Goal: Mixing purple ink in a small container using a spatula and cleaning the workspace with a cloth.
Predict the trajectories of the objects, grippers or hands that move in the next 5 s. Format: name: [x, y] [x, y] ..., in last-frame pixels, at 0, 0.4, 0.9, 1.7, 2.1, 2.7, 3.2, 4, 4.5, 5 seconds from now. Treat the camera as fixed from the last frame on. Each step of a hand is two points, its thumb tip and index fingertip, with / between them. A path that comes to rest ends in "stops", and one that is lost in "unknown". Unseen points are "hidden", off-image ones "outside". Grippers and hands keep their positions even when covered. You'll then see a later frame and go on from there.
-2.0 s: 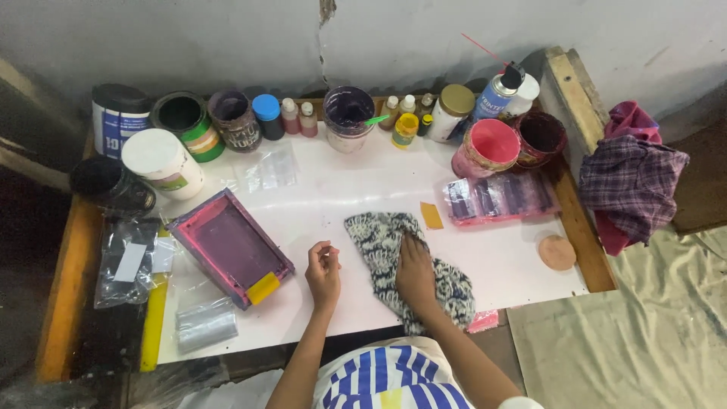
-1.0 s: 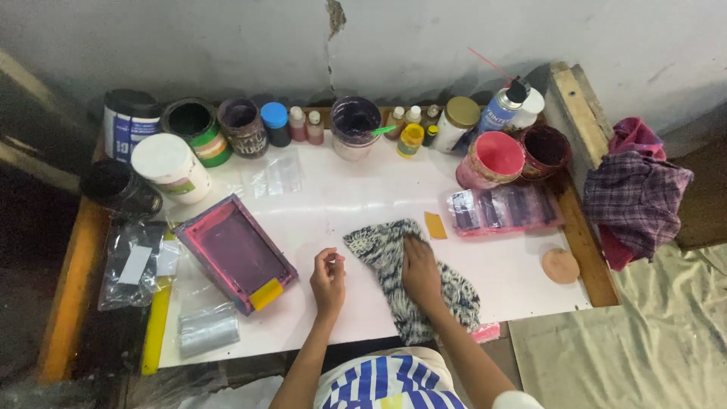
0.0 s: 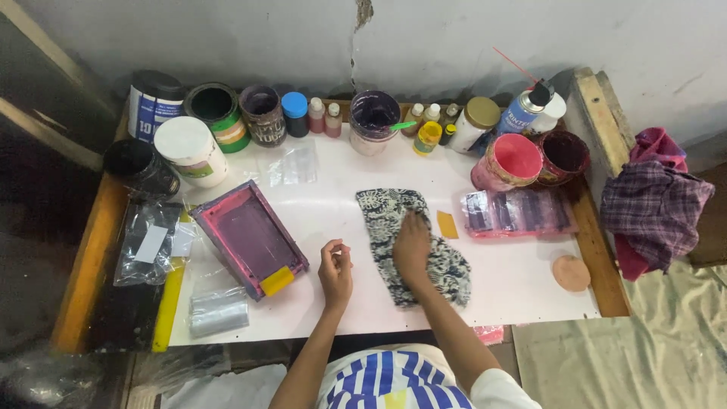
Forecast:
black-and-white patterned cloth: [409, 247] [382, 264] [413, 262] [425, 261] [396, 241] [357, 230] [363, 245] [407, 214] [385, 210] [389, 221]
right hand: [404, 231]/[406, 216] [378, 250]/[373, 238] [407, 258]/[405, 245] [420, 245]/[427, 233] [380, 221]/[377, 212] [334, 208]/[332, 194] [339, 237]/[335, 217] [400, 191]/[403, 181] [377, 191]/[377, 180] [368, 208]/[370, 197]

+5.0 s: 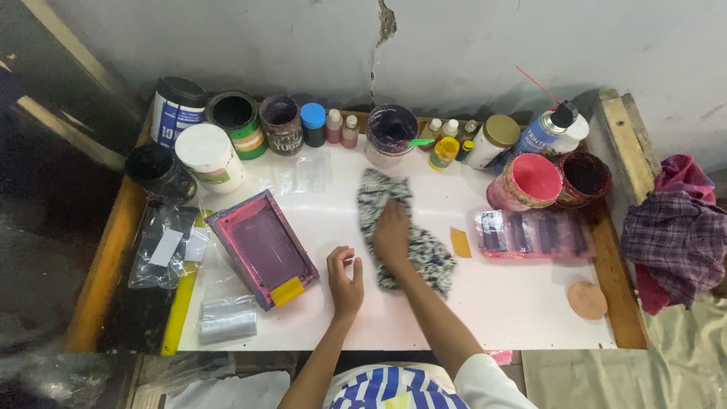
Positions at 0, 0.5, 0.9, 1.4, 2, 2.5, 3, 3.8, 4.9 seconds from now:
black-and-white patterned cloth: [402, 235] [377, 225] [423, 236] [440, 259] [395, 300] [411, 298] [396, 270] [389, 238] [430, 242]
left hand: [357, 257]/[352, 252] [356, 258]/[350, 252] [357, 257]/[351, 252] [360, 258]/[354, 253] [362, 262]/[360, 252] [390, 283]/[390, 278] [361, 263]/[367, 262] [362, 259]/[369, 259] [361, 255]/[367, 257]
right hand: [382, 221]/[384, 210] [354, 212]/[353, 196] [412, 211]/[418, 199] [433, 248]/[447, 232] [369, 275]/[371, 270] [424, 246]/[422, 240] [359, 240]/[352, 227] [351, 213]/[339, 199] [425, 195]/[425, 186]

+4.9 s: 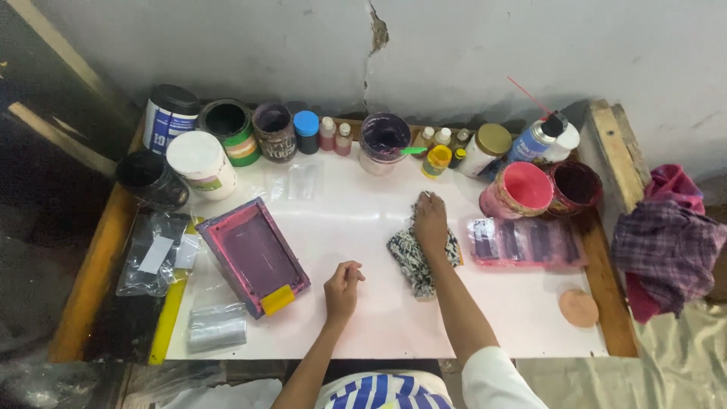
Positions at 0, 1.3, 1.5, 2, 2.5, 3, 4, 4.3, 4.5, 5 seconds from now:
black-and-white patterned cloth: [424, 252] [378, 277] [363, 267] [358, 254] [434, 296] [442, 332] [501, 320] stops
small container of dark purple ink: [384, 142] [384, 142] [384, 142] [384, 142] [384, 142] [384, 142] [384, 142] [384, 142] [384, 146] [390, 157]
green-handled spatula: [408, 151] [408, 151] [408, 151] [408, 151] [408, 151] [408, 151] [408, 151] [408, 151] [408, 151] [413, 171]
left hand: [353, 266]/[360, 268] [353, 278]/[359, 289] [346, 279]/[352, 295] [345, 278]/[352, 298] [348, 278]/[353, 295] [353, 281]/[358, 296] [366, 261]/[365, 258] [391, 203]/[368, 191] [401, 174]/[363, 159] [411, 177]/[366, 158]
right hand: [419, 205]/[419, 196] [340, 247]/[326, 238] [318, 256]/[300, 248] [305, 242]/[295, 233] [414, 263]/[407, 242] [394, 325]/[380, 315] [386, 265]/[394, 244] [389, 257]/[394, 239] [395, 254]/[393, 238] [396, 252]/[394, 239]

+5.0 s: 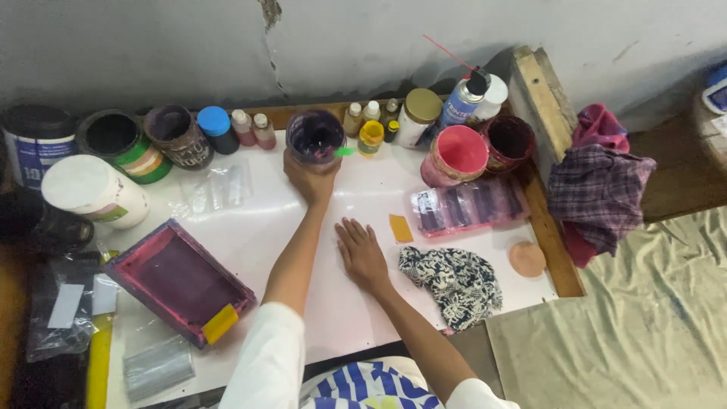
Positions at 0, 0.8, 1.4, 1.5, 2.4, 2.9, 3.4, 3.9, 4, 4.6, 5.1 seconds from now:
small container of dark purple ink: [315, 140] [331, 259] [332, 262] [332, 263] [335, 275] [337, 275] [338, 278] [339, 284] [339, 285] [341, 276] [319, 248]
green-handled spatula: [340, 151] [348, 304] [351, 296] [356, 294] [350, 316] [335, 316] [364, 264] [316, 267] [309, 273] [319, 325] [353, 284]
left hand: [342, 157]/[287, 145] [338, 266]/[306, 247] [341, 269]/[305, 244] [345, 273]/[307, 247] [353, 284]/[313, 249] [359, 294]/[313, 246] [348, 313]/[316, 249] [349, 316]/[322, 254] [348, 318]/[323, 257] [349, 308]/[324, 248] [328, 251]/[293, 235]
right hand: [337, 240]/[335, 226] [353, 321]/[372, 301] [358, 307]/[356, 294] [361, 296]/[357, 286] [362, 322]/[355, 313] [348, 321]/[337, 314] [364, 250]/[364, 246] [310, 259]/[307, 256] [308, 266]/[305, 260] [325, 333]/[321, 324] [363, 279]/[356, 269]

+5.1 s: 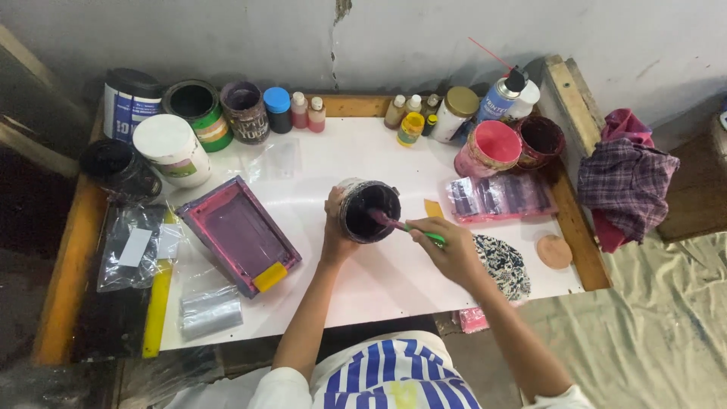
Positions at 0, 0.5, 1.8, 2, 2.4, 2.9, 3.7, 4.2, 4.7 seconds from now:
small container of dark purple ink: [368, 210] [373, 214] [374, 218] [372, 216] [375, 222] [379, 223] [382, 223] [376, 221] [376, 220]
green-handled spatula: [409, 229] [396, 248] [395, 228] [382, 244] [390, 227] [391, 232] [397, 231] [401, 246] [400, 243]
left hand: [372, 218]/[346, 196] [373, 222]/[349, 198] [379, 226]/[354, 198] [380, 227]/[350, 199] [379, 232]/[353, 202] [382, 231]/[359, 202] [378, 224]/[363, 204] [379, 226]/[356, 201] [377, 226]/[355, 201]
right hand: [411, 235]/[405, 226] [406, 248]/[397, 246] [403, 250]/[398, 241] [390, 266]/[382, 259] [393, 245]/[385, 235] [403, 256]/[393, 247] [403, 253]/[399, 245] [408, 248]/[400, 244] [418, 250]/[412, 242]

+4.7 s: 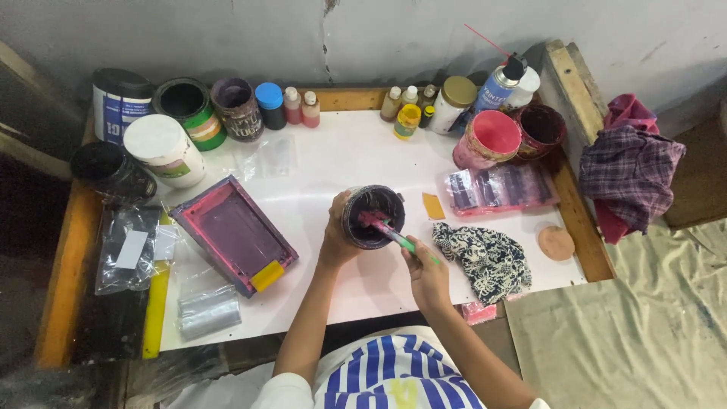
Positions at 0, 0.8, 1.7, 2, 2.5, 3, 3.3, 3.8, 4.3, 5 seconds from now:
green-handled spatula: [398, 237] [415, 236] [408, 245] [406, 248] [424, 236] [407, 253] [431, 237] [434, 243] [419, 237] [397, 240]
left hand: [374, 221]/[351, 197] [376, 227]/[335, 190] [375, 223]/[343, 195] [374, 219]/[348, 197] [382, 227]/[364, 202] [374, 224]/[353, 200] [377, 225]/[357, 202] [375, 223]/[353, 200] [376, 223]/[352, 198] [371, 217]/[342, 197]
right hand: [417, 244]/[410, 236] [435, 248]/[426, 236] [422, 252]/[413, 243] [416, 252]/[408, 245] [425, 242]/[419, 235] [420, 254]/[410, 250] [438, 246]/[430, 236] [447, 251]/[439, 242] [426, 249]/[421, 239] [407, 245]/[398, 239]

